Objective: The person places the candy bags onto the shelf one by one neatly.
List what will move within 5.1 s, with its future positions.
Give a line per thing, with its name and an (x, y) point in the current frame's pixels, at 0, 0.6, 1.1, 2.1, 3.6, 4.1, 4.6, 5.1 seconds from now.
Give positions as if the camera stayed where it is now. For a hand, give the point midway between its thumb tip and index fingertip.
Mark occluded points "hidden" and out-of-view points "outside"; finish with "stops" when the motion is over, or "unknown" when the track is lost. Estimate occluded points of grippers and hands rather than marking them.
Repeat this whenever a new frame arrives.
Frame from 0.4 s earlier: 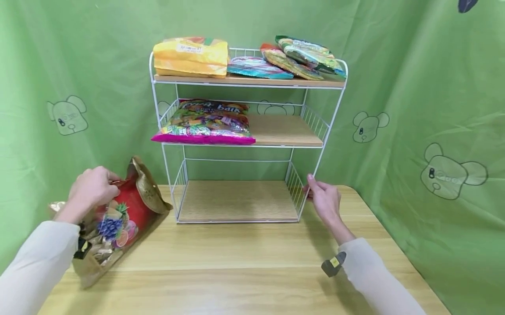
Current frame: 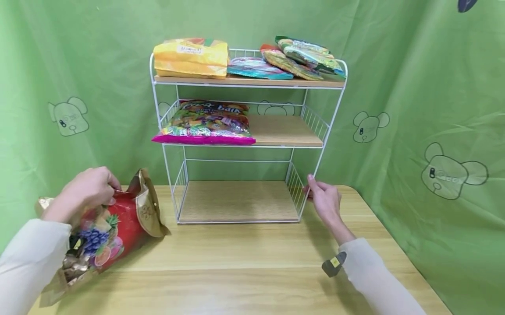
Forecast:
red and gold fruit candy bag: (105, 235) (142, 237) (213, 226) (238, 246) (237, 237) (213, 206) stops
left hand: (132, 196) (170, 206) (228, 194) (226, 222) (230, 217) (213, 190) (207, 183) (222, 197)

